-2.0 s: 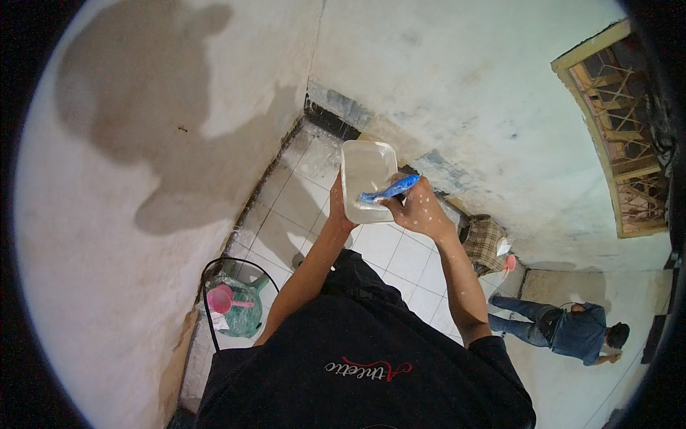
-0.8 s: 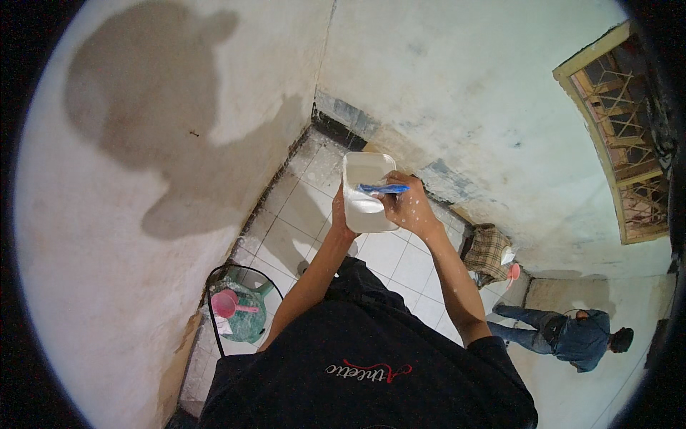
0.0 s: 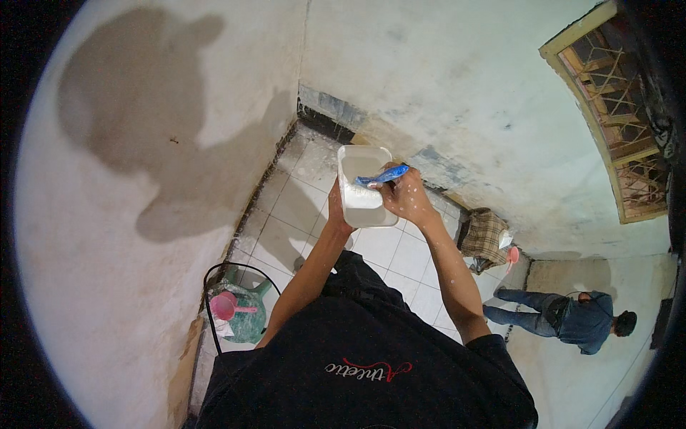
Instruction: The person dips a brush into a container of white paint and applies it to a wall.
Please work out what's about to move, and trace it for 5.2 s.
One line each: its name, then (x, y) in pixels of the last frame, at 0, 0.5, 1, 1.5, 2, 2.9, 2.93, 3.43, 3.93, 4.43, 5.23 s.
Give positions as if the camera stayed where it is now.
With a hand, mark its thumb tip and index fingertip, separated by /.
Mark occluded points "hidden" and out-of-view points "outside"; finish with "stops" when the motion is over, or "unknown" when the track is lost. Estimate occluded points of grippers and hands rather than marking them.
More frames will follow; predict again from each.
white rectangular plastic paint container: (368, 187) (375, 181) (392, 166) (422, 163) (432, 163) (449, 141) (450, 142) (433, 130) (429, 121) (444, 132) (465, 134)
blue-handled paintbrush: (379, 178) (391, 159) (406, 160) (442, 161) (452, 142) (467, 135) (468, 135) (450, 110) (447, 115) (455, 118) (485, 121)
left hand: (344, 174)/(362, 161) (349, 167)/(369, 158) (367, 154)/(387, 146) (407, 151)/(419, 144) (414, 146)/(429, 144) (436, 122)/(453, 125) (436, 123)/(453, 126) (417, 113)/(433, 113) (414, 107)/(426, 105) (426, 115)/(444, 115) (452, 120)/(463, 120)
right hand: (380, 187)/(380, 179) (389, 169)/(392, 161) (409, 166)/(410, 160) (442, 166)/(444, 165) (451, 149)/(454, 146) (464, 137)/(467, 136) (463, 137)/(466, 136) (449, 111)/(452, 112) (445, 117)/(447, 117) (452, 122)/(456, 120) (484, 123)/(487, 123)

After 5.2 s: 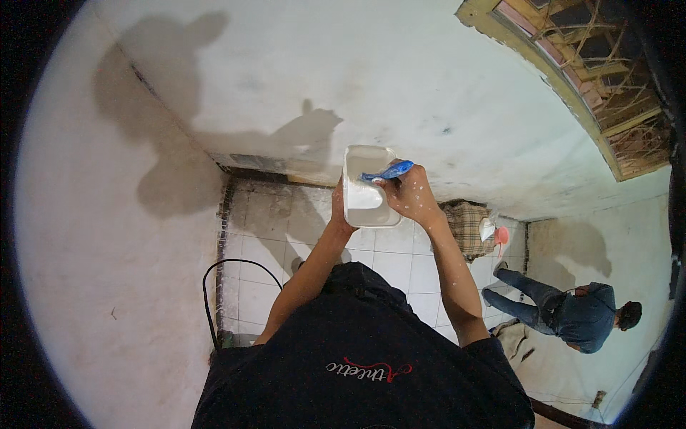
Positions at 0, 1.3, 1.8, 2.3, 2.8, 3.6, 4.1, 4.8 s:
white rectangular plastic paint container: (371, 187) (417, 177) (429, 163) (425, 167) (425, 176) stops
blue-handled paintbrush: (385, 174) (440, 170) (453, 158) (443, 174) (438, 152) (442, 175) (442, 179) (452, 171)
left hand: (348, 175)/(365, 165) (407, 169)/(413, 158) (409, 152)/(425, 140) (404, 155)/(422, 147) (405, 163)/(420, 154) stops
right hand: (383, 179)/(388, 175) (437, 172)/(440, 170) (448, 164)/(451, 161) (443, 180)/(444, 177) (437, 159)/(440, 155) (439, 182)/(441, 179) (442, 187)/(442, 183) (448, 175)/(450, 171)

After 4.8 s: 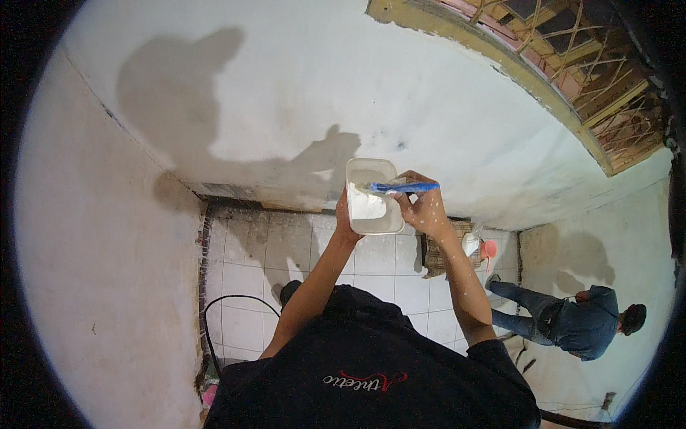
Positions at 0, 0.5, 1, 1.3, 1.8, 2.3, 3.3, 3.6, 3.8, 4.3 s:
white rectangular plastic paint container: (374, 196) (389, 165) (396, 156) (384, 169) (337, 220) (322, 231) (311, 248) (303, 254) (299, 256) (299, 263)
blue-handled paintbrush: (398, 188) (421, 161) (445, 99) (454, 105) (404, 149) (412, 141) (391, 176) (372, 196) (385, 179) (369, 199)
left hand: (349, 184)/(371, 174) (362, 151)/(383, 142) (372, 144)/(389, 136) (360, 158)/(377, 146) (312, 215)/(326, 205) (297, 230)/(309, 221) (286, 248)/(297, 242) (279, 251)/(290, 245) (276, 254)/(287, 248) (280, 259)/(291, 254)
right hand: (393, 192)/(395, 187) (415, 164)/(415, 164) (445, 105)/(444, 102) (454, 107)/(454, 95) (410, 154)/(404, 150) (415, 142)/(414, 134) (390, 178)/(391, 170) (376, 202)/(375, 193) (386, 186)/(385, 177) (372, 202)/(372, 195)

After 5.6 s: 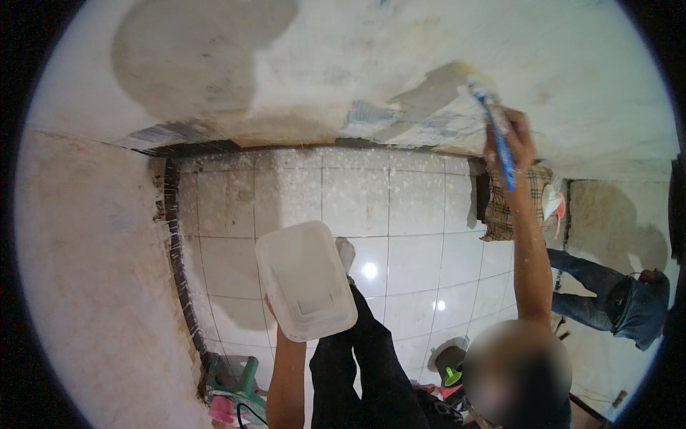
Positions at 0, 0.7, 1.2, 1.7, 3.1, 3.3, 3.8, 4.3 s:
white rectangular plastic paint container: (305, 281) (310, 266) (296, 270) (299, 273) (304, 278) (304, 284) (303, 299) (301, 320)
blue-handled paintbrush: (492, 120) (411, 143) (402, 155) (416, 147) (501, 93) (633, 72) (615, 54) (648, 89)
left hand: (267, 274)/(287, 260) (273, 262)/(292, 251) (267, 261)/(288, 250) (270, 266)/(282, 259) (260, 272)/(287, 253) (263, 278)/(290, 258) (268, 292)/(297, 271) (251, 316)/(284, 287)
right hand: (495, 123)/(492, 117) (416, 147)/(413, 137) (409, 162)/(404, 150) (417, 151)/(411, 140) (506, 115)/(501, 91) (620, 68)/(627, 47) (613, 79)/(617, 53) unknown

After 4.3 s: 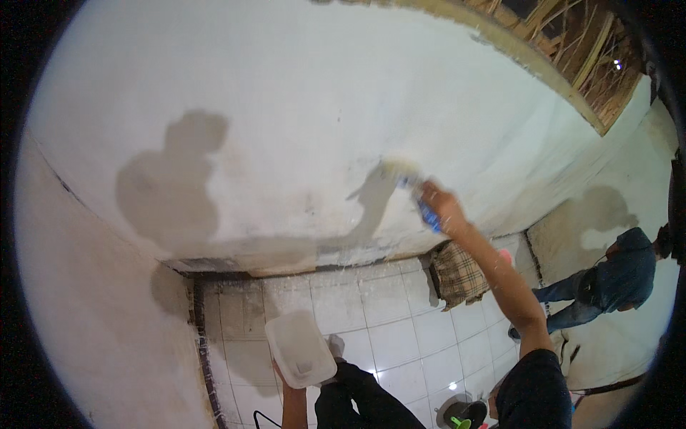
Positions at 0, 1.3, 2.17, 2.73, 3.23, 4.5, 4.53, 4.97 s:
white rectangular plastic paint container: (300, 349) (285, 336) (272, 335) (285, 344) (304, 363) (305, 358) (305, 358) (324, 372)
blue-handled paintbrush: (417, 192) (363, 189) (488, 104) (495, 105) (475, 133) (432, 262) (419, 279) (297, 343)
left hand: (277, 345)/(291, 335) (259, 337)/(273, 322) (248, 333)/(261, 319) (264, 336)/(276, 322) (284, 352)/(297, 338) (276, 373)/(282, 341) (272, 372)/(283, 337) (293, 384)/(298, 351)
right hand: (422, 203)/(412, 185) (381, 191)/(369, 177) (489, 111)/(487, 98) (496, 127)/(491, 100) (484, 149)/(476, 135) (425, 267)/(422, 261) (410, 289)/(406, 277) (307, 352)/(314, 340)

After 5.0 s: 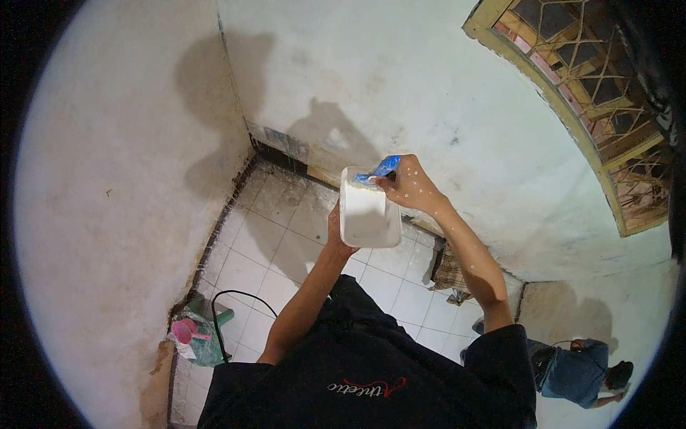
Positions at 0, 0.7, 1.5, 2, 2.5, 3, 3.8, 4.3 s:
white rectangular plastic paint container: (370, 208) (384, 217) (432, 223) (487, 214) (517, 205) (509, 197) (465, 221) (457, 224)
blue-handled paintbrush: (376, 174) (396, 185) (479, 210) (528, 215) (545, 198) (566, 163) (552, 175) (502, 200)
left hand: (348, 203)/(364, 188) (355, 202)/(380, 193) (413, 207)/(431, 203) (474, 201)/(486, 200) (507, 188)/(517, 189) (499, 186)/(509, 182) (451, 210)/(463, 207) (443, 216)/(454, 212)
right hand: (378, 181)/(385, 178) (398, 191)/(404, 190) (480, 216)/(482, 219) (527, 219)/(527, 217) (543, 200)/(542, 199) (568, 169)/(567, 166) (552, 185)/(554, 173) (505, 206)/(506, 198)

